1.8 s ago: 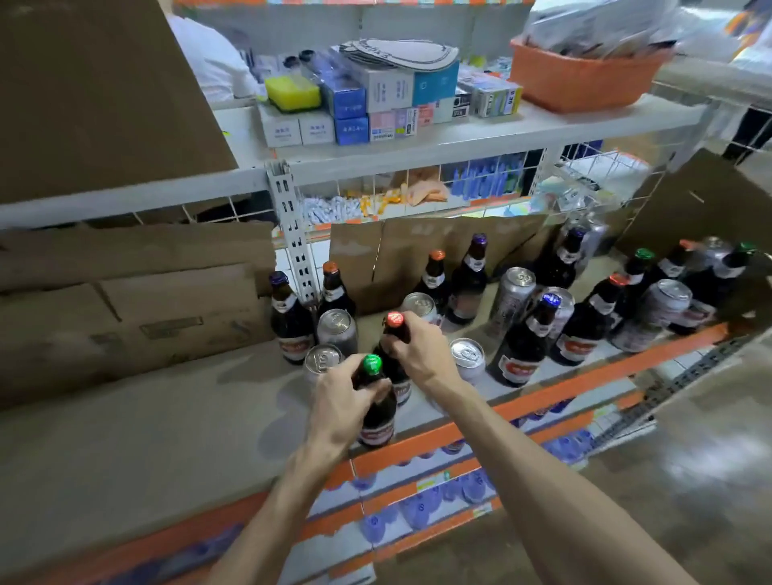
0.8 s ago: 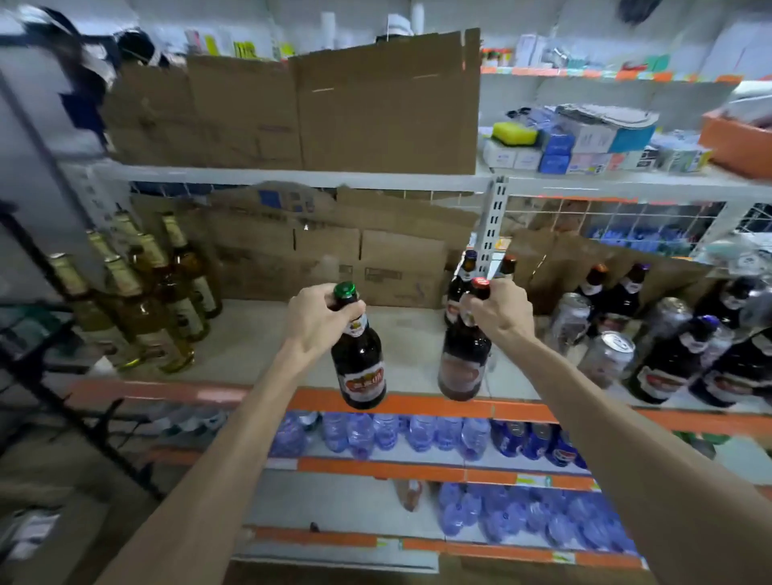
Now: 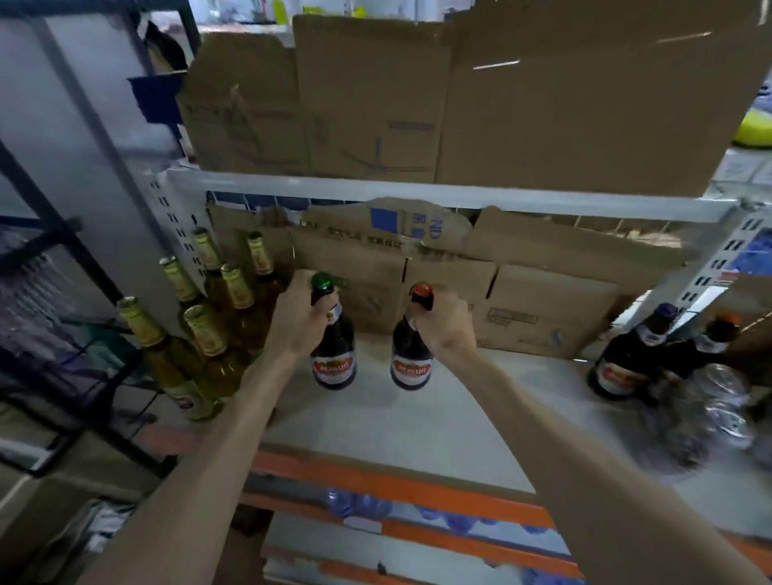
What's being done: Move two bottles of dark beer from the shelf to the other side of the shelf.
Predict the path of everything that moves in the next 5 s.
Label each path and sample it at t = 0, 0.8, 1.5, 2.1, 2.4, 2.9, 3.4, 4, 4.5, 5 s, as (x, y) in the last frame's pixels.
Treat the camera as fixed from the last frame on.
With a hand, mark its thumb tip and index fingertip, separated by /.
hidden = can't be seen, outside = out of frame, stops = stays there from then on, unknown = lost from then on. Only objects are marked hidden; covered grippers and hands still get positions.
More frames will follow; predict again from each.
dark beer bottle with green cap: (332, 340) (342, 319) stops
dark beer bottle with red cap: (413, 344) (387, 324) (386, 322) (383, 323) (385, 323) (388, 317) stops
dark beer bottle with purple cap: (630, 356) (630, 356) (630, 356) (630, 356) (630, 356) (630, 356) (630, 356) (630, 356) (629, 350) (610, 352)
dark beer bottle with orange cap: (690, 353) (690, 353) (690, 353) (690, 353) (690, 353) (690, 353) (690, 353) (690, 353) (692, 353) (673, 352)
left hand: (333, 287)/(325, 283) (344, 277)/(342, 279) (344, 293)/(335, 283) (343, 294)/(333, 288) (343, 294)/(335, 288) (351, 279)/(332, 257) (637, 359)/(625, 343) (687, 350)/(654, 331) (662, 328)/(647, 321) (637, 328)/(625, 316)
right hand: (415, 304)/(418, 311) (381, 288)/(388, 288) (381, 290)/(389, 290) (378, 293)/(387, 287) (378, 292)/(389, 286) (410, 301)/(425, 296) (771, 392)/outside outside (717, 335)/(728, 335) (700, 325)/(699, 317)

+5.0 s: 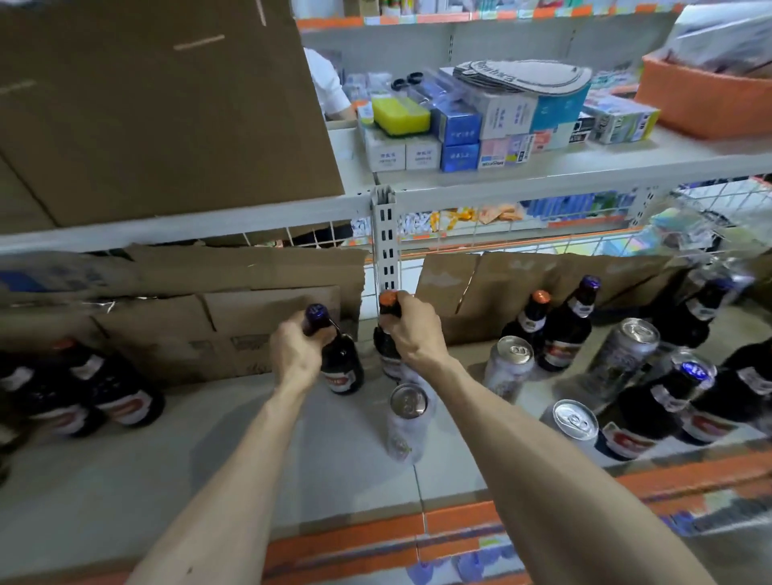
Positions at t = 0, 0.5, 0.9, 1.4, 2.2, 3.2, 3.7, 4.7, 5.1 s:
dark beer bottle with purple cap: (337, 356) (114, 435) outside outside outside outside outside outside outside
dark beer bottle with orange cap: (390, 340) (237, 405) (87, 452) (73, 448) (70, 445) (65, 445) (64, 445) (68, 431) (68, 431)
left hand: (334, 332)/(325, 322) (87, 398)/(75, 402) outside outside outside outside outside (82, 371)/(102, 346) (482, 482)/(483, 441)
right hand: (382, 315)/(389, 306) (218, 378)/(225, 375) (38, 429)/(56, 426) (29, 425)/(43, 416) (10, 425)/(49, 403) (25, 420)/(40, 397) (21, 423)/(43, 384) (147, 393)/(181, 380) (650, 568)/(666, 566)

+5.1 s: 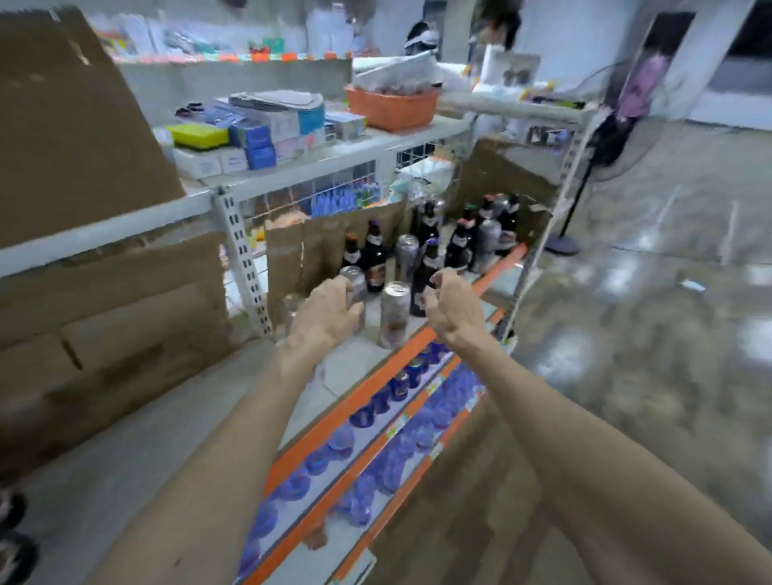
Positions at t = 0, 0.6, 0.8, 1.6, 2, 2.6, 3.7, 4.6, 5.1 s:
dark beer bottle with orange cap: (351, 259) (351, 259) (358, 267) (360, 198) (264, 215) outside outside outside outside
dark beer bottle with blue cap: (425, 280) (425, 280) (425, 274) (401, 203) (329, 202) outside outside outside outside
left hand: (360, 304)/(351, 292) (351, 252)/(333, 247) (362, 251)/(342, 250) (362, 173)/(348, 177) (256, 174)/(234, 184) outside outside outside outside
right hand: (429, 286)/(435, 287) (442, 260)/(452, 257) (423, 252)/(432, 246) (387, 173)/(396, 176) (311, 163)/(316, 165) outside outside outside outside

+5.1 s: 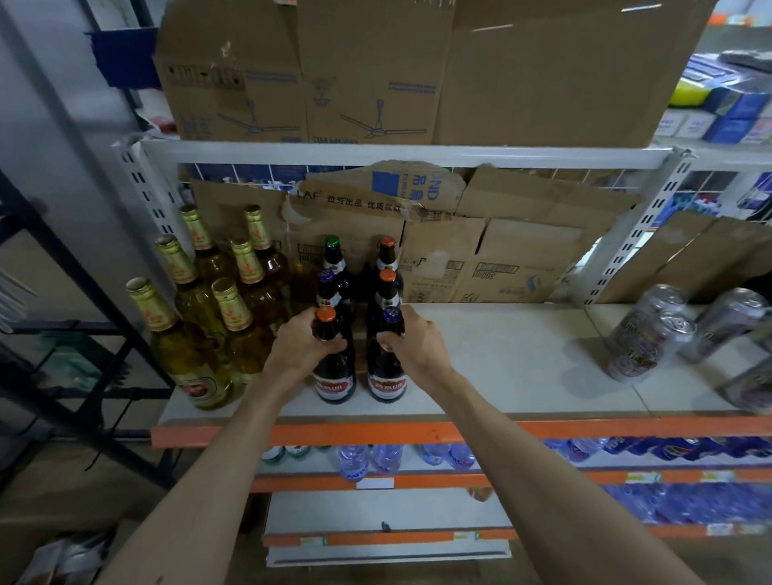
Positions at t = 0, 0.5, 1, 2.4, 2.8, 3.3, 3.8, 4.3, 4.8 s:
dark beer bottle with orange cap: (332, 362) (335, 361) (344, 336) stops
dark beer bottle with blue cap: (387, 361) (388, 361) (405, 368) stops
dark beer bottle with purple cap: outside outside outside outside outside outside (725, 192) (477, 238) (468, 258)
dark beer bottle with red cap: outside outside outside outside outside outside (753, 211) (548, 231) (518, 255)
left hand: (346, 344)/(333, 325) (347, 337)/(334, 326) (526, 263)/(521, 250) outside outside outside (753, 155)/(721, 154) (491, 198)/(482, 199) (473, 233)/(471, 227)
right hand: (378, 331)/(393, 314) (385, 335)/(393, 317) (550, 284)/(561, 281) outside outside outside outside (584, 159)/(588, 177) (532, 199)/(545, 210)

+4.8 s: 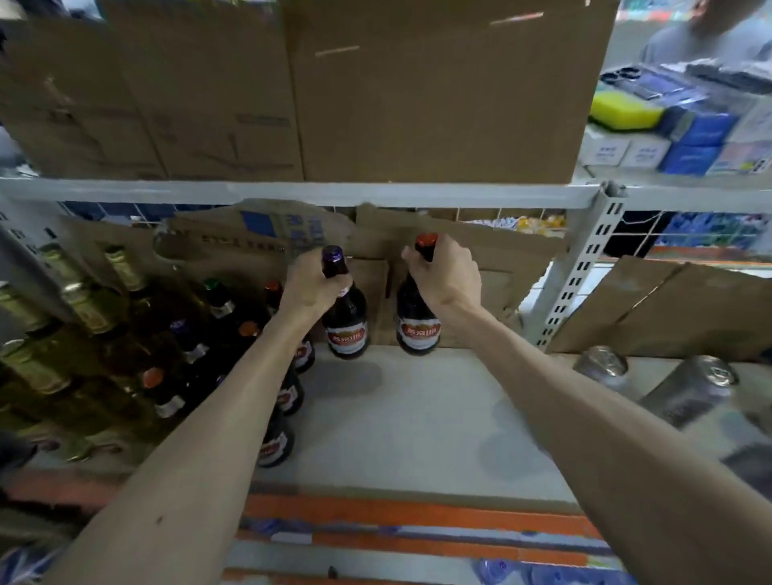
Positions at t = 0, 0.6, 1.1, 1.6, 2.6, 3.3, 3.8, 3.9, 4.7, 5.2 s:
dark beer bottle with purple cap: (344, 310) (338, 325) (338, 326) (338, 328) hidden hidden hidden hidden hidden (341, 314)
dark beer bottle with red cap: (419, 304) (385, 322) (388, 328) (388, 330) hidden hidden hidden hidden hidden (397, 329)
left hand: (348, 281)/(342, 276) (346, 302)/(338, 292) (346, 304)/(339, 291) (347, 305)/(341, 292) outside outside outside outside outside outside
right hand: (412, 245)/(431, 258) (378, 282)/(393, 283) (385, 293)/(400, 296) (385, 297)/(397, 294) outside outside outside outside outside outside

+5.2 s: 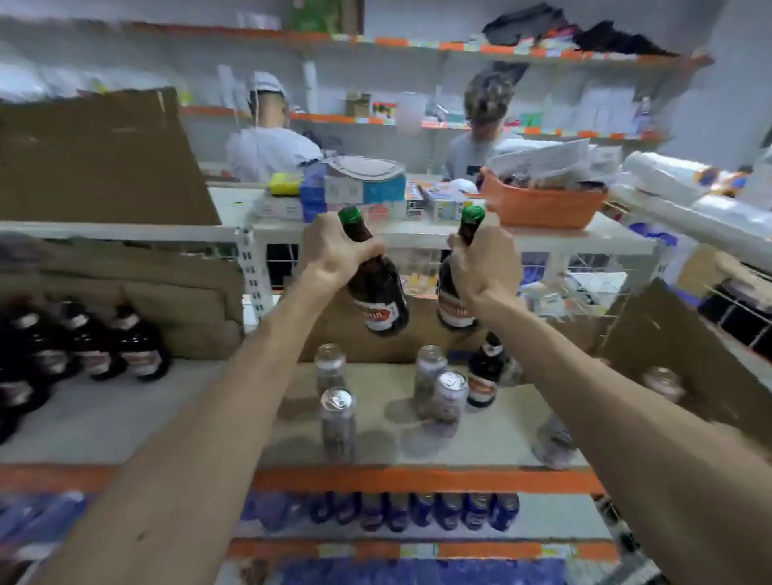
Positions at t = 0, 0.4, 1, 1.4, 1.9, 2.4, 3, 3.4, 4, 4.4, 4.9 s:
dark beer bottle with green cap: (375, 280) outside outside outside (13, 345) (23, 347) (33, 355) (27, 356) (26, 353) (19, 352) outside
dark beer bottle with green cap: (460, 275) (69, 337) outside (32, 333) (48, 346) (77, 350) (84, 353) (74, 354) (71, 353) (69, 354) (41, 340)
left hand: (385, 242)/(362, 242) outside outside (7, 311)/outside (50, 322)/(43, 318) (58, 328)/(54, 325) (64, 341)/(61, 334) (54, 350)/(52, 337) (59, 350)/(56, 335) (57, 349)/(56, 333) (104, 331)/(119, 318)
right hand: (458, 231)/(477, 229) (60, 282)/(95, 280) outside/(9, 304) (38, 302)/(59, 303) (71, 319)/(86, 322) (93, 328)/(112, 328) (99, 336)/(115, 333) (92, 340)/(110, 335) (93, 341)/(112, 336) (89, 342)/(113, 332) (116, 337)/(143, 334)

